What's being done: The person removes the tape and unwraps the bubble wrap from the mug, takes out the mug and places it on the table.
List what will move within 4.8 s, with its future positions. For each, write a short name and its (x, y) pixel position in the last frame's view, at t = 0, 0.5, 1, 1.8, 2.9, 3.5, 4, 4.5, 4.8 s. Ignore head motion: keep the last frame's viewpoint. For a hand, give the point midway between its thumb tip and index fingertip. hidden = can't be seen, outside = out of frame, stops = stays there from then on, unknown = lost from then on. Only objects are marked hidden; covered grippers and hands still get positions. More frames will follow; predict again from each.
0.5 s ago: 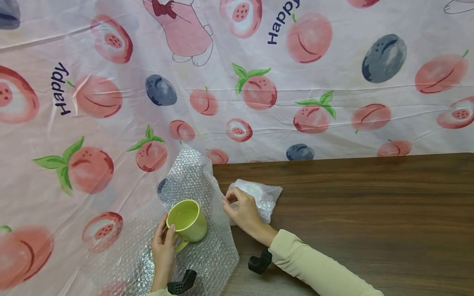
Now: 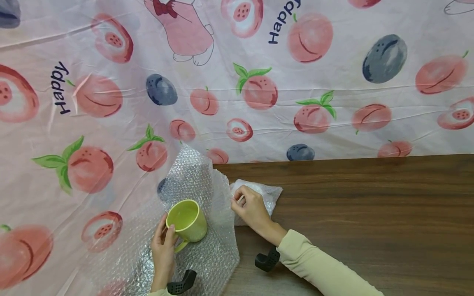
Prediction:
left hand: (161, 217) (162, 217) (161, 218) (162, 217) (162, 218) (161, 218) (164, 217) (158, 229) (164, 242)
right hand: (226, 200) (230, 198) (230, 197) (222, 196) (191, 209) (184, 216) (185, 213) stops

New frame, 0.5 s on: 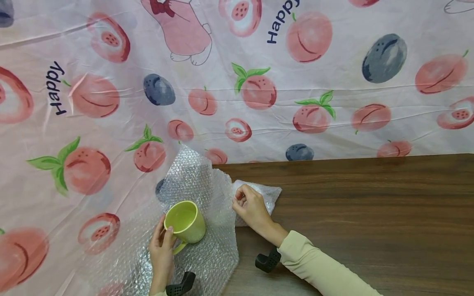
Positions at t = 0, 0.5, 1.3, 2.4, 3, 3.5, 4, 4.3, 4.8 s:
left hand: (160, 218) (160, 219) (160, 219) (160, 219) (160, 219) (162, 218) (156, 230) (162, 243) (174, 247)
right hand: (228, 199) (228, 198) (220, 198) (190, 210) (182, 217) stops

